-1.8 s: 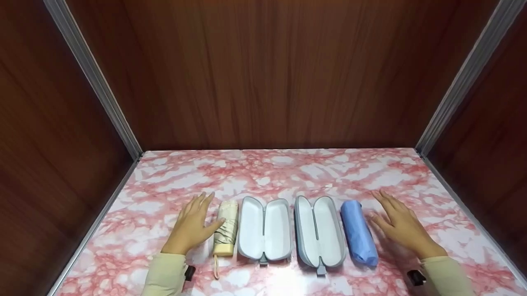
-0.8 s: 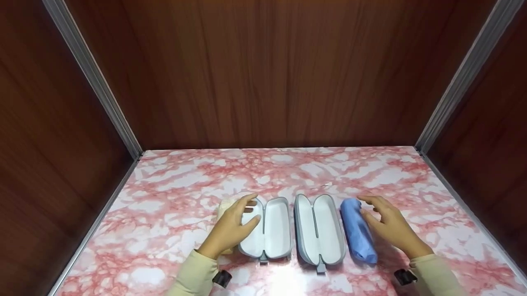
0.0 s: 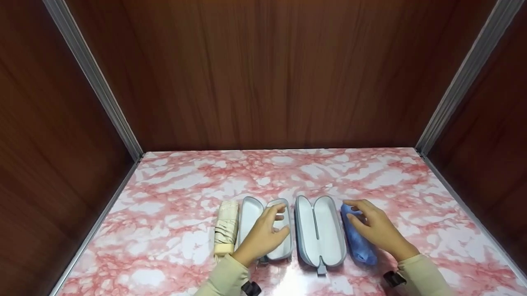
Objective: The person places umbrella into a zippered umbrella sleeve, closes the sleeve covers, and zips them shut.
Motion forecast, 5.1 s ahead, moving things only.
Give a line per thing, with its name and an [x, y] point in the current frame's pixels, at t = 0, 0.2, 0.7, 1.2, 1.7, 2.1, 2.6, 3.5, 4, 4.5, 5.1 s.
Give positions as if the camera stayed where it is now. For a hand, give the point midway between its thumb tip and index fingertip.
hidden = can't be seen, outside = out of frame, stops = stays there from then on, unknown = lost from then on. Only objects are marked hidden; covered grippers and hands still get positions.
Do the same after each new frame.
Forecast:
left hand: [293, 211] [300, 213] [308, 213] [309, 214] [312, 217] [315, 216] [314, 214] stops
right hand: [348, 206] [346, 207] [341, 210] [339, 212] [341, 213] [344, 213] [345, 214] [341, 215] [351, 210] [362, 209] [358, 215]

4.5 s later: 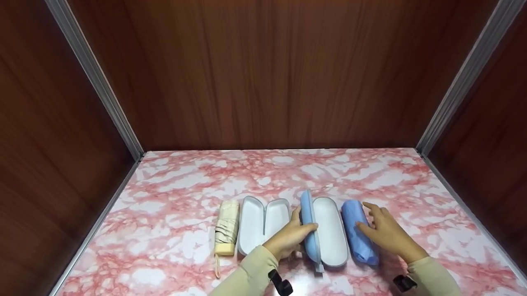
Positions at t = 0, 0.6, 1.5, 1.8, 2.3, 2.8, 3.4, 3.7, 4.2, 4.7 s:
blue folded umbrella: [359, 233] [359, 233] [361, 226] [356, 222] [338, 225] [333, 228] stops
right hand: [362, 210] [359, 215] [361, 209] [357, 205] [338, 207] [332, 209] [328, 213] [329, 210] [338, 196] [333, 199]

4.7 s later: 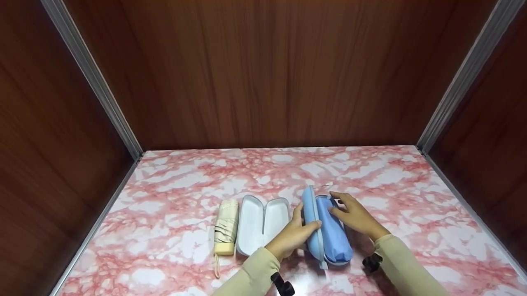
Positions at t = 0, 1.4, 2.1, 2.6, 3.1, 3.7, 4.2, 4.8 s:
left hand: [315, 208] [333, 222] [335, 224] [338, 224] [339, 224] [332, 223] [327, 212] [321, 198]
right hand: [333, 197] [339, 202] [341, 206] [340, 207] [337, 210] stops

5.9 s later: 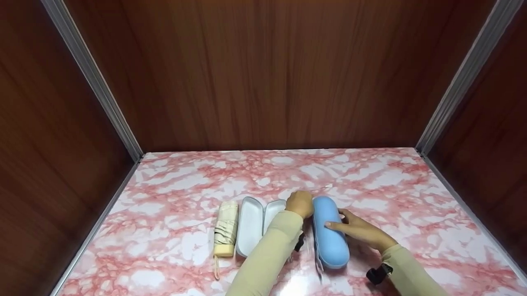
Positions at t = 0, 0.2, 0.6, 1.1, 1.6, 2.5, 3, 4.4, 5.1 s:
left hand: [313, 202] [311, 199] [307, 193] [308, 191] [309, 192] [311, 190] [312, 191] [325, 215] [324, 215]

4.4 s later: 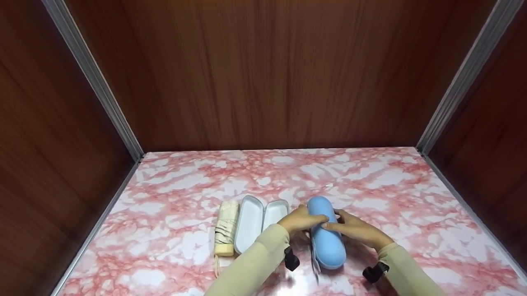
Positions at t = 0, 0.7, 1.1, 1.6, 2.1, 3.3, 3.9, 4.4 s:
right hand: [331, 214] [337, 213] [337, 198] [324, 191] [315, 191] [321, 190] stops

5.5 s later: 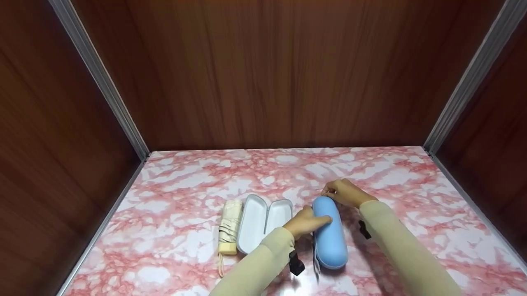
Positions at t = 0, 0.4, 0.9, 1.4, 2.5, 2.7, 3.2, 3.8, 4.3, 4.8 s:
right hand: [327, 193] [330, 193] [335, 195] [337, 196] [338, 196] [339, 197] [342, 202] [343, 202] [344, 203] [344, 207]

